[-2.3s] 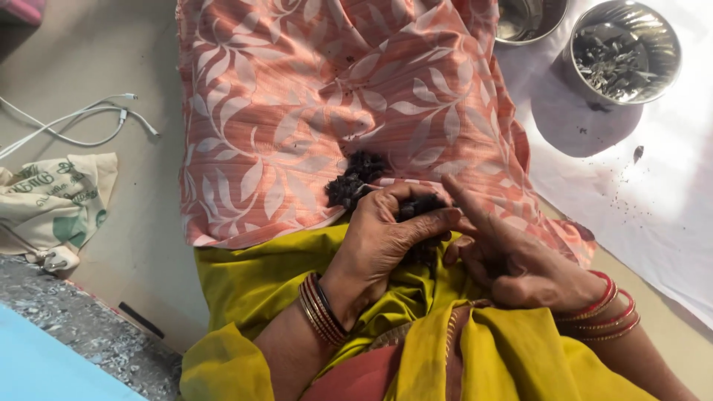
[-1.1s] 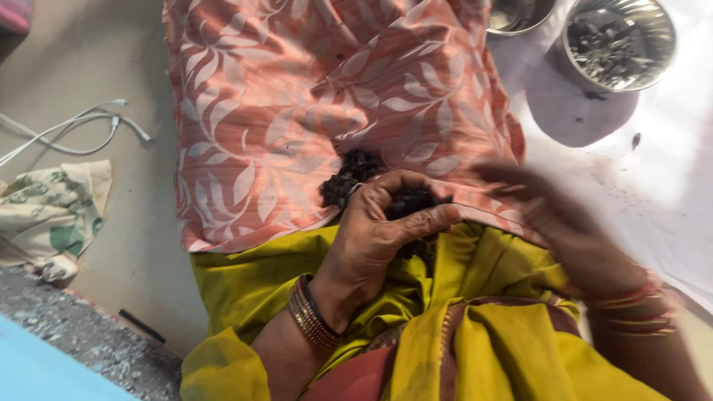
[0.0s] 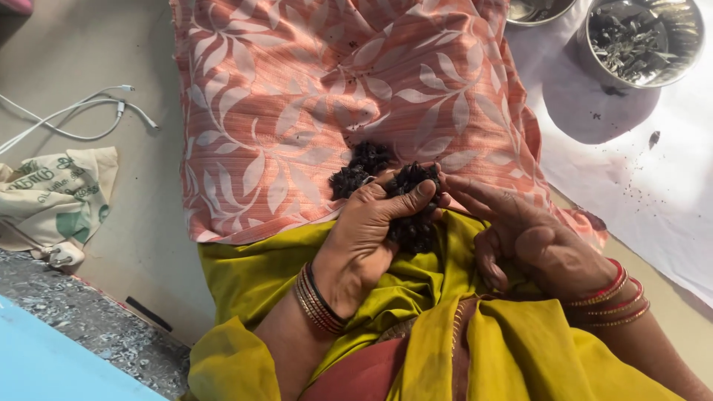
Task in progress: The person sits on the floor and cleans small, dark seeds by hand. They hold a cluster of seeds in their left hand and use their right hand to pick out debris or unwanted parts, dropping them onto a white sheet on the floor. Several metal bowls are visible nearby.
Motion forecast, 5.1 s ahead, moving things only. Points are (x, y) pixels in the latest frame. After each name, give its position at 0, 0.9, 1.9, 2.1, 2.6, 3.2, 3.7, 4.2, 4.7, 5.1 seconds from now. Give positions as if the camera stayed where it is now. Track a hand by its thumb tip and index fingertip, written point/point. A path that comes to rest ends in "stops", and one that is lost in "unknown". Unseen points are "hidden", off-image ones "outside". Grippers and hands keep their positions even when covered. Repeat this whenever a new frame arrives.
cluster of dark seeds: (413, 207) (424, 210) (424, 214) (422, 216) (419, 214) (418, 221) (428, 226) (416, 223) (414, 223) (422, 226)
left hand: (426, 182)/(429, 174) (453, 212)/(445, 192) (456, 222)/(459, 205) (456, 218)/(456, 207) (440, 206)/(445, 188) (443, 206)/(440, 190) (465, 230)/(464, 218) (447, 229)/(448, 218) (443, 222)/(441, 209) (464, 230)/(461, 222)
right hand: (547, 239)/(451, 181) (600, 175)/(591, 152) (536, 259)/(465, 156) (495, 271)/(463, 161) (525, 238)/(461, 212) (642, 182)/(642, 201) (619, 210)/(610, 221) (638, 164)/(641, 151) (637, 159)/(639, 147) (514, 211)/(504, 203)

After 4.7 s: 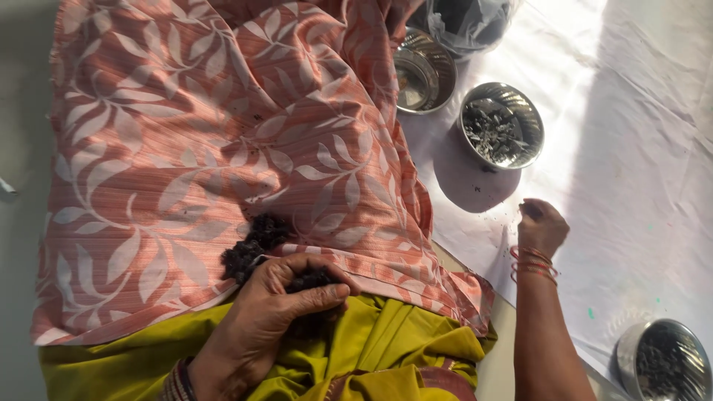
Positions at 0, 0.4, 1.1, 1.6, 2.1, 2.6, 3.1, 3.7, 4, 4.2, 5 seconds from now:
cluster of dark seeds: (311, 292) (318, 296) (324, 318) (306, 299) (304, 303) (307, 296) (314, 305) (315, 302) (310, 298) (320, 301) (315, 292)
left hand: (340, 290)/(340, 276) (359, 299)/(358, 289) (359, 337)/(367, 322) (345, 313)/(348, 299) (333, 291)/(335, 276) (337, 277)/(335, 265) (344, 293)/(347, 277) (340, 286)/(342, 271) (344, 280)/(341, 267) (346, 291)/(346, 278) (345, 287)/(351, 260)
right hand: (524, 210)/(524, 199) (413, 271)/(402, 264) (371, 329)/(368, 319) (365, 323)/(349, 251) (383, 285)/(377, 283) (369, 282)/(383, 284) (370, 275)/(379, 282) (367, 290)/(371, 294) (360, 305)/(371, 309) (371, 290)/(371, 290) (380, 271)/(397, 277)

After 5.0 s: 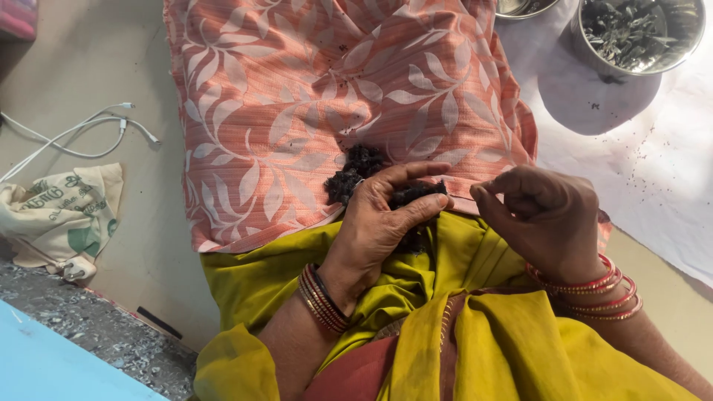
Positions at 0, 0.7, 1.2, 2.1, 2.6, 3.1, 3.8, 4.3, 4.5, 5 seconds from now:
left hand: (446, 203)/(450, 179) (432, 202)/(431, 188) (438, 196)/(440, 183) (434, 198)/(434, 180) (448, 207)/(447, 189) (441, 195)/(437, 181) (431, 197)/(431, 184) (419, 199)/(431, 174) (430, 189)/(432, 177) (444, 204)/(448, 188)
right hand: (480, 191)/(498, 196) (552, 242)/(503, 240) (474, 264)/(441, 180) (597, 158)/(602, 177) (537, 173)/(512, 166) (529, 204)/(477, 202) (474, 290)/(436, 178) (486, 230)/(445, 179) (508, 184)/(467, 182) (586, 158)/(560, 183)

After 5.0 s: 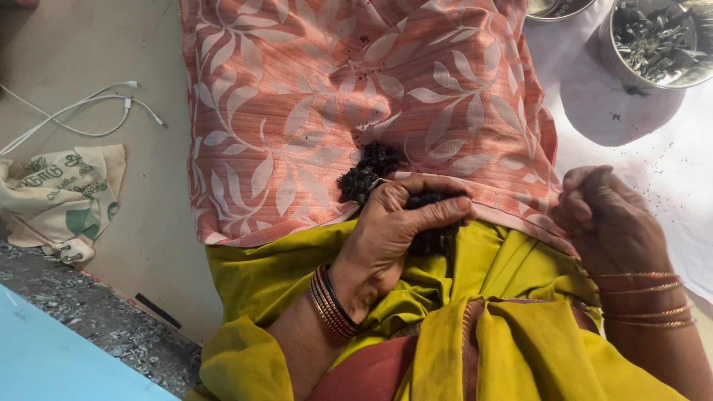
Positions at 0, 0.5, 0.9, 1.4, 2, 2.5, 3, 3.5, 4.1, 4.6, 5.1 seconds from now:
cluster of dark seeds: (430, 218) (433, 219) (426, 214) (434, 215) (429, 214) (429, 220) (445, 219) (443, 220) (424, 211) (423, 213) (427, 220)
left hand: (459, 204)/(464, 189) (463, 212)/(456, 198) (458, 208)/(446, 194) (461, 205)/(462, 189) (444, 191)/(452, 180) (448, 199)/(447, 187) (473, 221)/(471, 207) (478, 220)/(480, 204) (457, 207)/(453, 191) (446, 196)/(448, 179) (452, 203)/(452, 188)
right hand: (602, 164)/(574, 188) (626, 192)/(636, 175) (591, 196)/(536, 217) (626, 179)/(505, 134) (510, 209)/(466, 186) (644, 168)/(634, 171) (593, 194)/(591, 158) (504, 201)/(490, 208) (700, 238)/(593, 232) (508, 267)/(459, 190) (558, 173)/(537, 191)

